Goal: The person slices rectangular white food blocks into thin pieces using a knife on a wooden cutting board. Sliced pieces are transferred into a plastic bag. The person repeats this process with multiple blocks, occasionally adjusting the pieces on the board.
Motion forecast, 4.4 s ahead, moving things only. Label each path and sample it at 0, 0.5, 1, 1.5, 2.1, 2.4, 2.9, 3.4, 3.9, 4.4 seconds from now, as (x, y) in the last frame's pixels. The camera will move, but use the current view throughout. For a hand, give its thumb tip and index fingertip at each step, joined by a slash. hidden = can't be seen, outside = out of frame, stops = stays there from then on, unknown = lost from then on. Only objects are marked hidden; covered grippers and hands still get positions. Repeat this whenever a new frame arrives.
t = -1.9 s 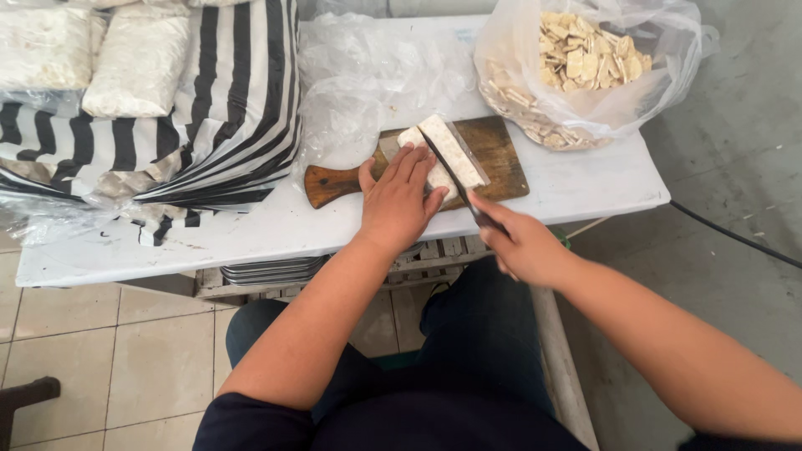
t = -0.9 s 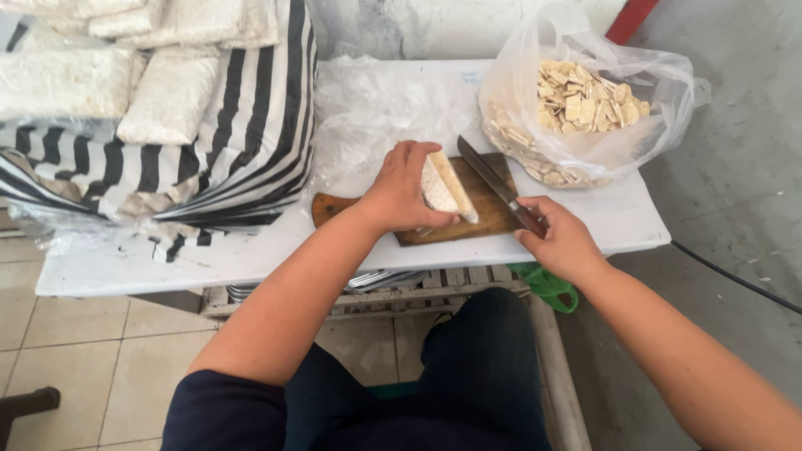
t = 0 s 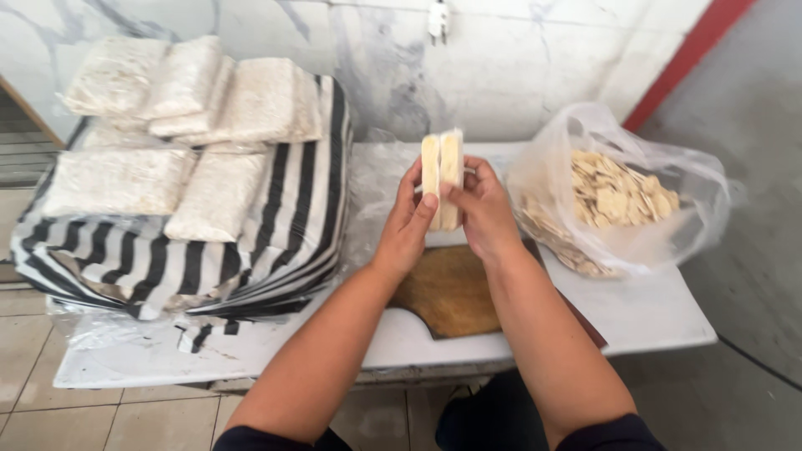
white food block half: (430, 179) (418, 199) (422, 203) (423, 200) (399, 189) (400, 195) (441, 272) stops
white food block half: (451, 178) (444, 202) (445, 214) (449, 213) (464, 206) (492, 188) (472, 189) (437, 192) (432, 193) (429, 193)
clear plastic wrapper: (451, 138) (440, 187) (448, 211) (453, 213) (459, 198) (481, 180) (463, 184) (451, 200) stops
left hand: (432, 198)/(425, 162) (426, 184)/(432, 179) (433, 186)/(437, 187) (439, 188)/(442, 186) (388, 176)/(398, 169) (405, 175)/(401, 171) (435, 202)/(413, 202) (439, 216)/(423, 179) (441, 208)/(417, 181) (442, 201)/(418, 185)
right hand: (445, 184)/(452, 161) (432, 209)/(442, 177) (443, 194)/(447, 171) (453, 188)/(455, 169) (468, 177)/(474, 163) (507, 164)/(519, 162) (486, 171)/(496, 163) (461, 179)/(465, 172) (456, 185)/(462, 190) (450, 190)/(456, 192)

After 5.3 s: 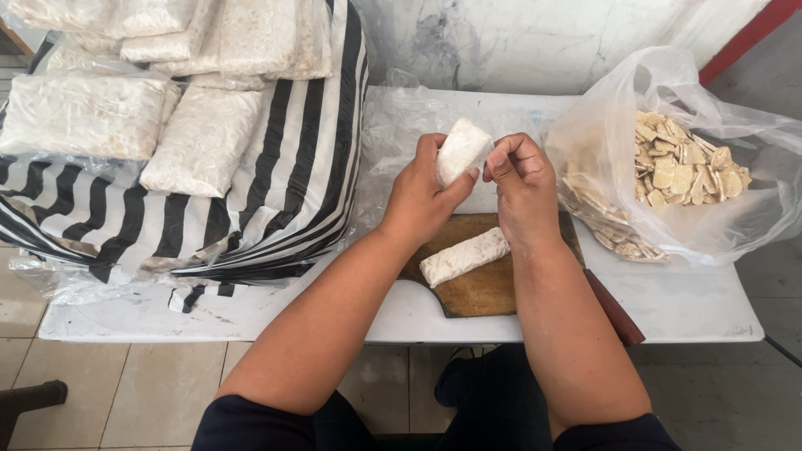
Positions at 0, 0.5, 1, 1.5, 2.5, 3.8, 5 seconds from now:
white food block half: (465, 257) (465, 257) (465, 257) (465, 257) (465, 257) (465, 257) (486, 245)
white food block half: (460, 152) (452, 148) (442, 145) (466, 160) (535, 144) (585, 282) (506, 282)
clear plastic wrapper: (482, 163) (475, 158) (470, 157) (472, 180) (422, 167) hidden hidden
left hand: (472, 171)/(448, 143) (465, 164)/(440, 144) (459, 165)/(435, 139) (471, 183)/(445, 136) (428, 201)/(427, 189) (432, 219)/(437, 212) (481, 264)/(478, 246)
right hand: (492, 154)/(496, 160) (482, 167)/(486, 169) (482, 167)/(485, 173) (492, 164)/(488, 151) (580, 132)/(572, 128) (627, 270)/(637, 259) (534, 294)/(553, 255)

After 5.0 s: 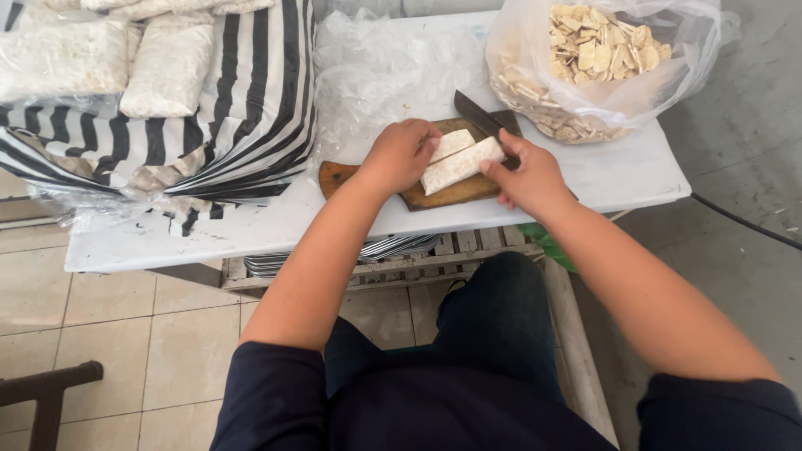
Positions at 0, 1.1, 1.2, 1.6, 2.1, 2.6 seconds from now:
knife with brown handle: (491, 129) (497, 166) stops
white food block half: (462, 165) (451, 165) (447, 166) (446, 168) (455, 164) (455, 166)
left hand: (437, 148)/(434, 136) (428, 191)/(424, 141) (425, 191)/(425, 140) (430, 192)/(424, 143) (461, 186)/(448, 133) (457, 184)/(452, 142)
right hand: (485, 167)/(501, 136) (525, 217)/(518, 181) (523, 219)/(515, 183) (520, 219)/(512, 184) (522, 212)/(514, 178) (520, 218)/(512, 182)

